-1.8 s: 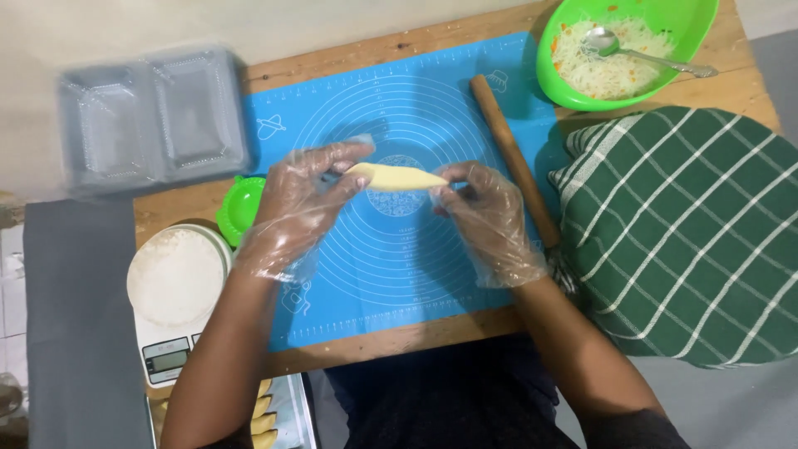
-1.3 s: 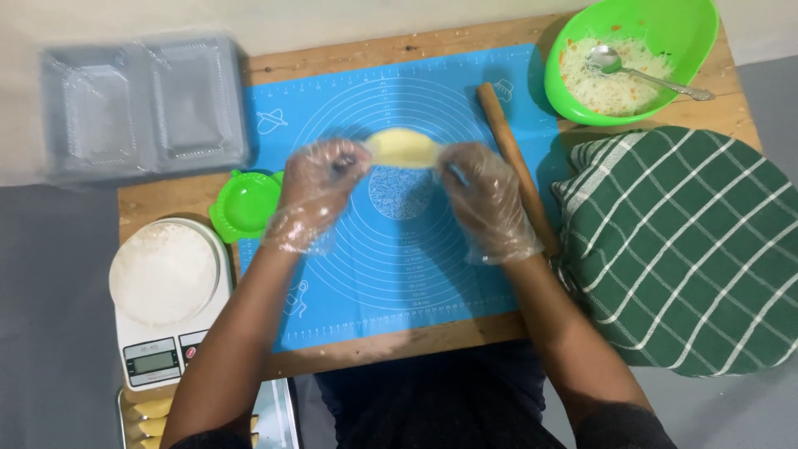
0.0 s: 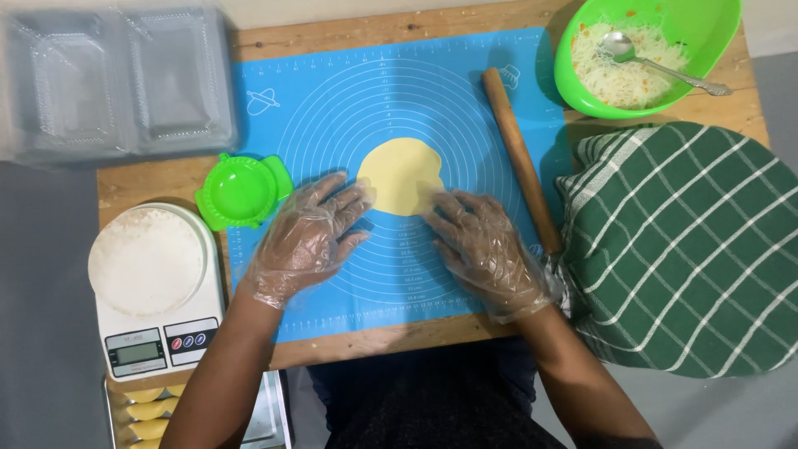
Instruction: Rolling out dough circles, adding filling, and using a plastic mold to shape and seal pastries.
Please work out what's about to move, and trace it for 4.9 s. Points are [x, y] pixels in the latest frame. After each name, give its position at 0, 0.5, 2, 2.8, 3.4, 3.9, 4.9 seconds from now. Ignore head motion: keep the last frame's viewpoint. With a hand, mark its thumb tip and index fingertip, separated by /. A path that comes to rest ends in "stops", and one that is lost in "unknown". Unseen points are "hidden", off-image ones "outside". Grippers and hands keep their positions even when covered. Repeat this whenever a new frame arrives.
wooden rolling pin: [521, 161] [520, 158] [452, 151] [435, 171] [428, 202] [418, 192] [409, 218]
left hand: [366, 235]/[369, 203] [422, 251]/[417, 203] [434, 117]/[438, 81] [401, 164]/[400, 128] [389, 201]/[386, 178] [383, 194]/[377, 167] [362, 212]/[360, 190]
right hand: [432, 238]/[427, 216] [521, 193]/[521, 166] [492, 145]/[516, 117] [472, 165]/[488, 131] [450, 235]/[471, 183] [458, 210]/[473, 170] [439, 265]/[454, 214]

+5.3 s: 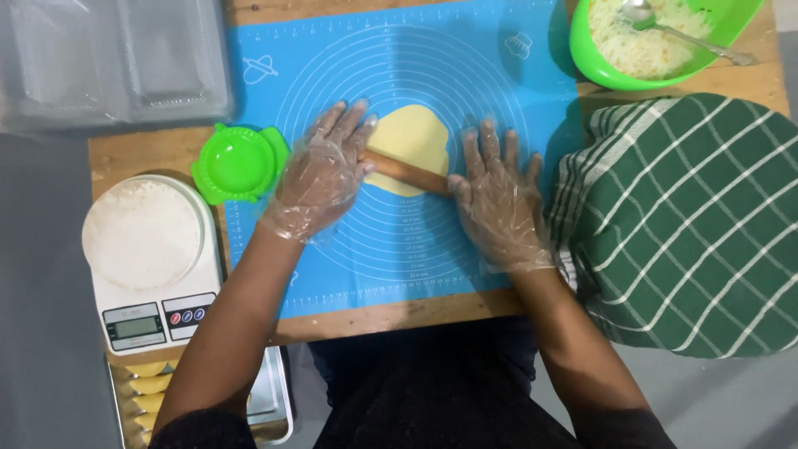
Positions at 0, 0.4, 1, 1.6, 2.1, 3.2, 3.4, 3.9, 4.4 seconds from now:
wooden rolling pin: [410, 175] [401, 192] [410, 163] [417, 190] [422, 145] [419, 192] [413, 178] [409, 133] [414, 119]
left hand: [373, 165]/[372, 121] [329, 181]/[340, 138] [369, 174]/[361, 145] [371, 212]/[367, 188] [383, 155]/[378, 124] [346, 177]/[362, 135] [375, 179]/[372, 139] [381, 79]/[367, 29] [403, 44]/outside
right hand: [452, 179]/[468, 136] [437, 217]/[446, 166] [455, 142]/[470, 103] [457, 180]/[470, 135] [465, 110]/[483, 66] [452, 235]/[471, 187] [449, 197]/[460, 151] [449, 110]/[473, 64] [446, 103]/[475, 53]

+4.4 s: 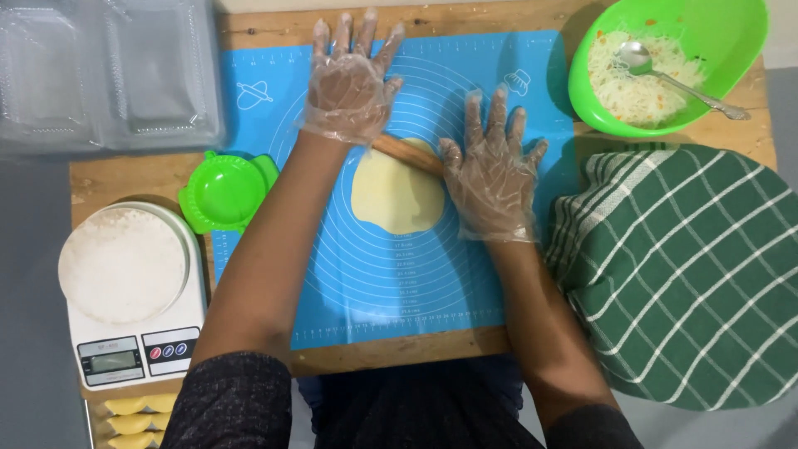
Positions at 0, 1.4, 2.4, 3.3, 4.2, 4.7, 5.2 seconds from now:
wooden rolling pin: [411, 155] [425, 197] [412, 185] [426, 221] [410, 239] [404, 269] [460, 216]
left hand: [403, 81]/[401, 29] [400, 171]/[388, 106] [381, 185]/[367, 137] [363, 208]/[387, 175] [361, 203]/[364, 172] [351, 226]/[354, 203] [345, 185]/[341, 158]
right hand: [444, 142]/[475, 94] [453, 167]/[468, 121] [441, 116]/[453, 72] [462, 168]/[477, 125] [451, 237]/[467, 193] [448, 284]/[446, 245] [494, 236]/[496, 212]

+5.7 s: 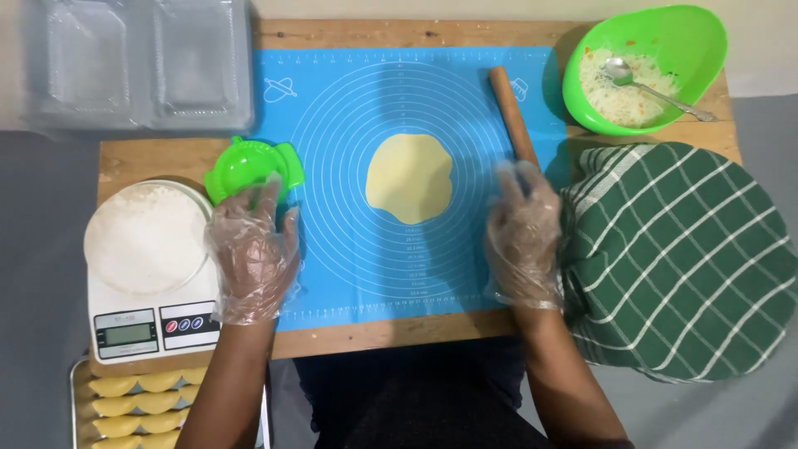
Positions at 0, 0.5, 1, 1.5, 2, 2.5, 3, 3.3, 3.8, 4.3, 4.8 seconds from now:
flat yellow dough circle: [409, 178] [410, 178] [405, 178] [404, 178] [387, 187] [468, 173] [472, 174] [443, 178] [435, 174] [415, 177] [411, 164]
green plastic pastry mold: [253, 173] [275, 181] [288, 178] [289, 178] [296, 180] [329, 180] [427, 162] [405, 152] stops
left hand: [294, 207]/[275, 182] [296, 210]/[299, 195] [303, 208]/[309, 192] [305, 208]/[308, 197] [307, 211]/[310, 199] [339, 215]/[340, 206] [438, 193]/[425, 114] [422, 170]/[426, 147] [418, 163]/[416, 155] [399, 147]/[401, 151] [392, 137]/[390, 138]
right hand: [504, 194]/[498, 167] [439, 151]/[445, 147] [439, 147]/[443, 150] [428, 157]/[434, 143] [393, 182]/[399, 184] [486, 138]/[492, 135] [480, 152]/[486, 147] [456, 156]/[461, 147] [457, 145]/[460, 141] [437, 152]/[442, 140] [433, 140]/[434, 124]

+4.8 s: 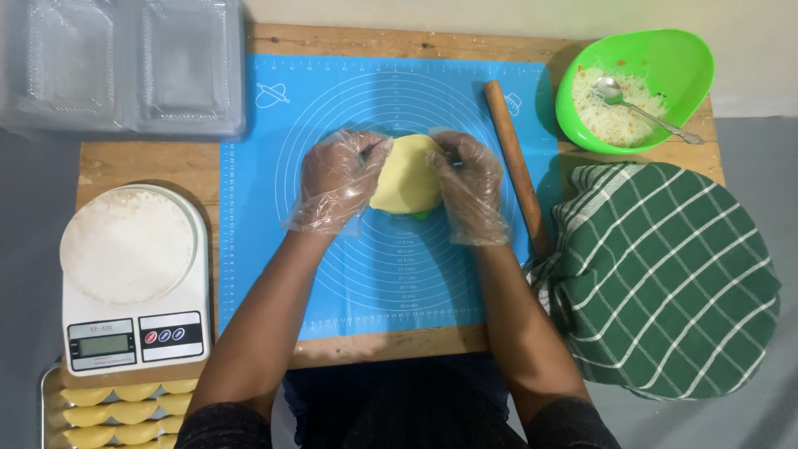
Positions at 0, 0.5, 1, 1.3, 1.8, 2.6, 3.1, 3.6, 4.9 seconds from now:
flat yellow dough circle: [407, 176] [402, 172] [400, 167] [398, 165] [393, 166] [390, 172] [385, 161] [371, 147] [370, 148]
green plastic pastry mold: [407, 182] [407, 182] [407, 182] [407, 182] [395, 171] [383, 165] [362, 148] [330, 133] [341, 115]
left hand: [388, 148]/[386, 149] [380, 142]/[376, 148] [366, 142]/[365, 153] [359, 142]/[359, 152] [355, 148]/[354, 153] [325, 116]/[343, 121] [369, 138]/[377, 127] [348, 136]/[351, 122] [346, 131]/[357, 123]
right hand: [429, 153]/[430, 137] [421, 145]/[424, 133] [440, 133]/[441, 124] [444, 152]/[443, 149] [435, 167]/[437, 153] [432, 180]/[428, 141] [405, 186]/[424, 134] [356, 212]/[362, 167] [353, 205]/[359, 177]

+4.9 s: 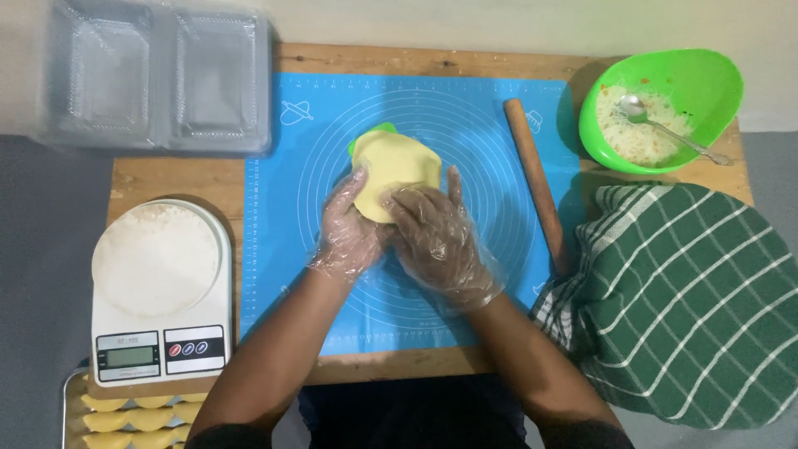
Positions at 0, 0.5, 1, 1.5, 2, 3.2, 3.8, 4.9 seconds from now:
flat yellow dough circle: [395, 173] [396, 177] [415, 171] [408, 169] [403, 176] [403, 167] [413, 167] [404, 166]
green plastic pastry mold: [394, 171] [394, 174] [411, 175] [406, 172] [402, 178] [398, 168] stops
left hand: [373, 157]/[383, 149] [374, 161]/[379, 155] [389, 145]/[396, 143] [380, 166]/[388, 156] [377, 155]/[386, 155] [385, 160]/[389, 157] [395, 170]/[403, 162] [370, 149]/[390, 147]
right hand: [376, 228]/[384, 201] [381, 226]/[385, 198] [398, 205]/[405, 188] [387, 219]/[401, 187] [394, 228]/[398, 197] [383, 215]/[386, 190] [383, 211]/[398, 185] [377, 220]/[394, 182]

